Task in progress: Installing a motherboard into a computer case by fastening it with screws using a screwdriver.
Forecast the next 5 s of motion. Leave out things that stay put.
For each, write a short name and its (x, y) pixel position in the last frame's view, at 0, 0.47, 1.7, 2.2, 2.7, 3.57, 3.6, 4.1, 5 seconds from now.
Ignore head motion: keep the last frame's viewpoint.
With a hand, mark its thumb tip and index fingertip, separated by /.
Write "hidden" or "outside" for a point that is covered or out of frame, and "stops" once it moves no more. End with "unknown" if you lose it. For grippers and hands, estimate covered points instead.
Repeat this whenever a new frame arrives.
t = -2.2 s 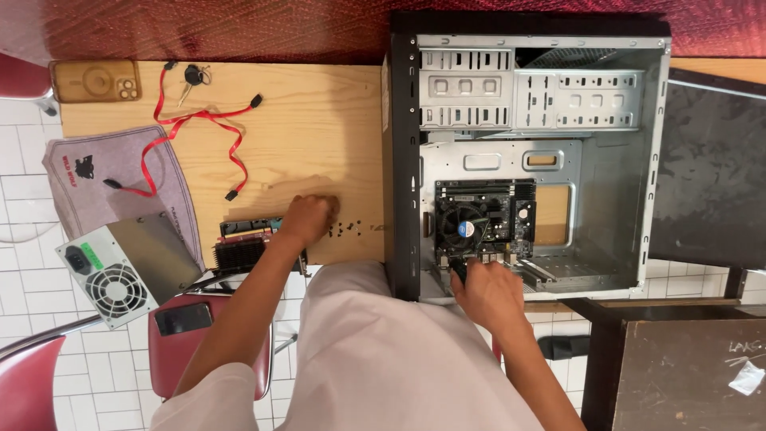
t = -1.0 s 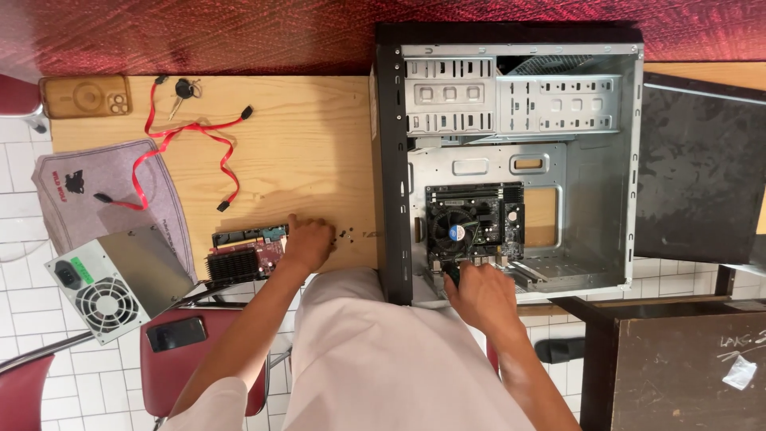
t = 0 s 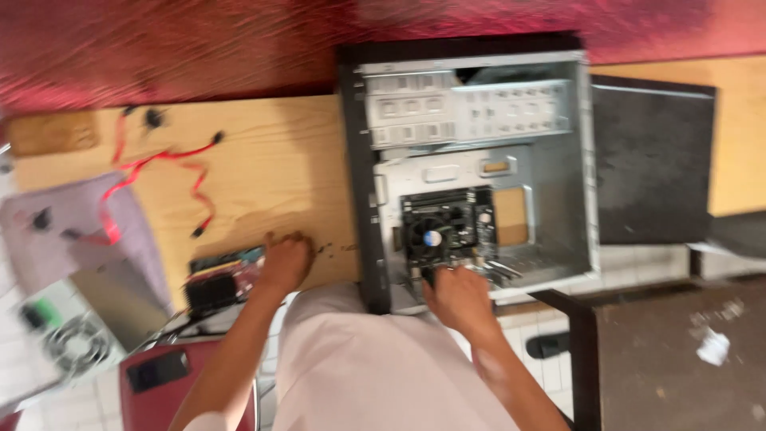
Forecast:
black and green screwdriver: (427, 275) (425, 269) hidden hidden hidden (425, 277) (424, 276) (435, 277) (499, 231)
left hand: (307, 251)/(307, 252) (310, 236)/(308, 236) unknown
right hand: (423, 283)/(442, 288) (424, 284)/(435, 290) (426, 282)/(415, 296) (432, 279)/(417, 293) (435, 287)/(427, 293) (423, 289)/(439, 280) (424, 289)/(439, 280) (431, 288)/(446, 276) (511, 251)/(509, 249)

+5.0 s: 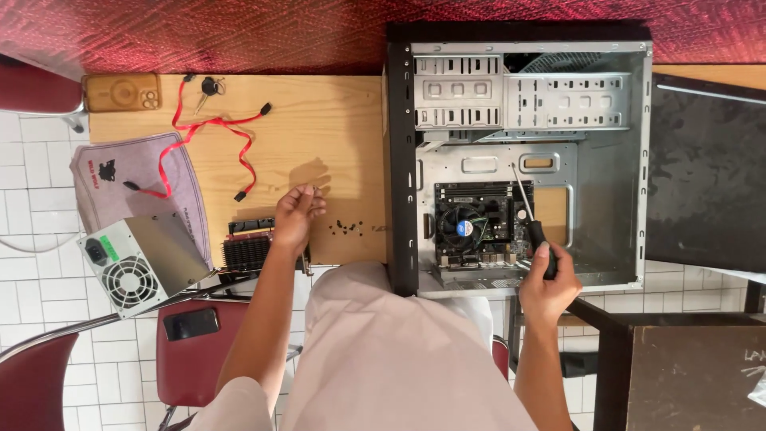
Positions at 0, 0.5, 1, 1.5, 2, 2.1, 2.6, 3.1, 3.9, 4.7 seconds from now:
left hand: (310, 187)/(318, 189) (334, 209)/(344, 222) (338, 240)/(341, 252) (329, 242)/(328, 246) (327, 237)/(325, 227) (328, 236)/(324, 224) (329, 222)/(328, 221) (333, 219)/(333, 216) (331, 236)/(329, 233) (335, 223)/(332, 219)

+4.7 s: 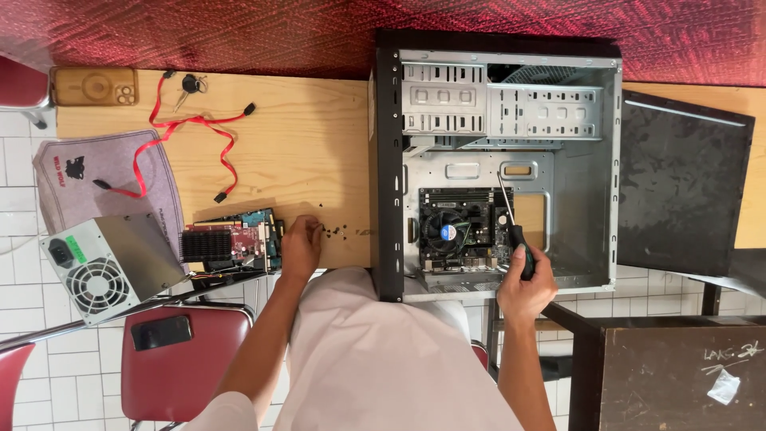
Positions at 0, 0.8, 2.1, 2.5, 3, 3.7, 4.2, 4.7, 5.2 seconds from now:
black and green screwdriver: (513, 227) (541, 246) (693, 371) (687, 307) hidden hidden (603, 270) (520, 259) (523, 258)
open computer case: (496, 170) (496, 170) (496, 170) (496, 170) (496, 171) (514, 163) stops
left hand: (318, 227)/(315, 222) (335, 224)/(331, 215) (367, 221)/(363, 212) (376, 199)/(365, 200) (409, 186)/(366, 197) (406, 186)/(368, 180) (489, 252)/(480, 226) (495, 261)/(495, 257) (485, 238)/(489, 237)
right hand: (522, 247)/(526, 247) (548, 268)/(558, 263) (686, 368)/(701, 373) (682, 295)/(685, 307) (572, 125)/(573, 116) (601, 107)/(602, 110) (575, 259)/(574, 265) (494, 253)/(495, 263) (502, 246)/(494, 236)

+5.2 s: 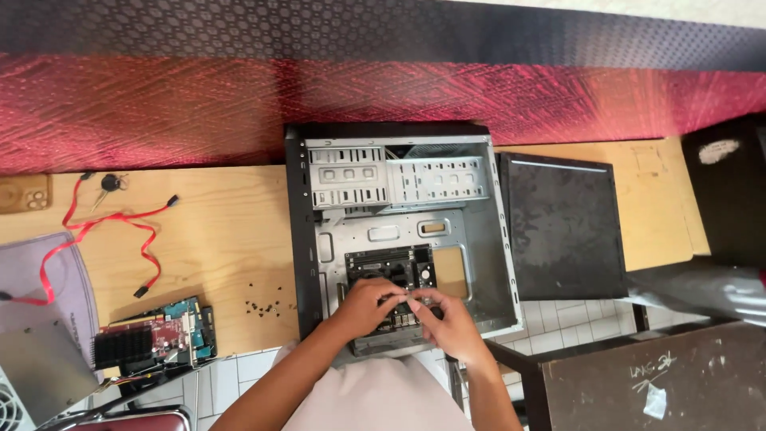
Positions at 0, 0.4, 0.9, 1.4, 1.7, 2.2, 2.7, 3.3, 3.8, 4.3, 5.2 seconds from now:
black and green screwdriver: (436, 311) (517, 328) (492, 309) (486, 308) (486, 308) (485, 306) (475, 294) (467, 294) (464, 293) (450, 293) (444, 287)
small screw: hidden (401, 280) (416, 301) (415, 299) (415, 300) (416, 300) (410, 283) (408, 281) (405, 278) (396, 270) (389, 262)
left hand: (403, 297)/(409, 295) (391, 284)/(396, 277) (410, 299)/(416, 302) (409, 296)/(413, 301) (410, 296)/(413, 301) (411, 296)/(414, 300) (403, 282)/(406, 282) (401, 281)/(404, 277) (399, 280)/(401, 274) (391, 269)/(393, 266) (384, 262)/(392, 261)
right hand: (414, 304)/(410, 294) (599, 309)/(575, 299) (574, 304)/(556, 298) (562, 300)/(545, 296) (563, 301)/(547, 297) (559, 300)/(543, 295) (551, 301)/(525, 296) (510, 291)/(508, 293) (507, 290)/(500, 291) (474, 300)/(475, 296) (473, 293)/(466, 294)

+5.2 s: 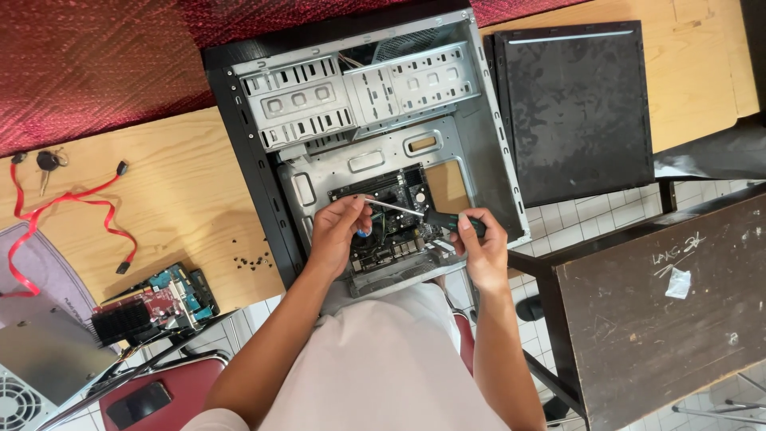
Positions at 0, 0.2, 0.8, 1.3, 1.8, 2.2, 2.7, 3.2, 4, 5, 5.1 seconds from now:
black and green screwdriver: (431, 217) (440, 215) (470, 237) (468, 242) (462, 240) (460, 239) (456, 240) (448, 232) (447, 239) stops
left hand: (359, 200)/(369, 197) (313, 186)/(340, 174) (445, 220)/(452, 209) (431, 214)/(451, 231) (436, 214)/(450, 237) (430, 213)/(444, 234) (434, 212)/(443, 237) (424, 209)/(438, 229) (442, 248)/(441, 231) (445, 254)/(444, 238) (440, 250)/(442, 239)
right hand: (464, 218)/(457, 220) (476, 219)/(468, 219) (473, 238)/(488, 236) (459, 241)/(473, 239) (453, 241)/(466, 237) (451, 241)/(463, 237) (448, 239)/(466, 242) (445, 231)/(464, 238) (446, 247)/(460, 241) (442, 243)/(458, 251) (440, 239)/(463, 260)

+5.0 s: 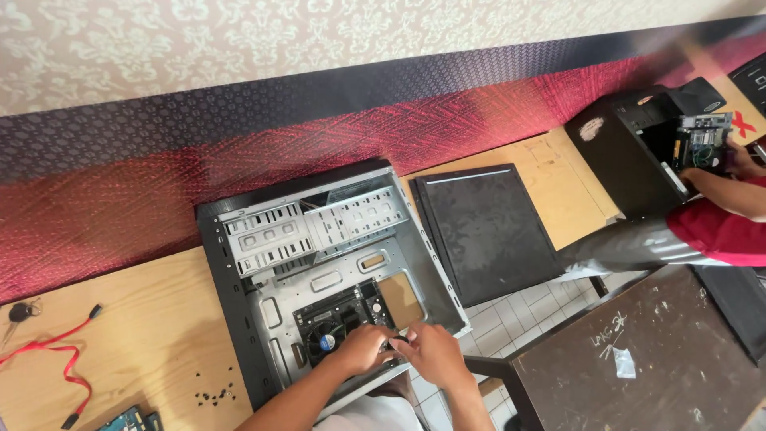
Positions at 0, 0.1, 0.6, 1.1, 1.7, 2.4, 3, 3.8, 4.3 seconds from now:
right hand: (394, 341)/(410, 348) (392, 338)/(416, 355) (387, 340)/(401, 338) (395, 347)/(401, 341) (385, 348)/(392, 339) (393, 350)/(403, 345) (391, 355)/(403, 339) (392, 345)/(419, 356) (387, 355)/(409, 353)

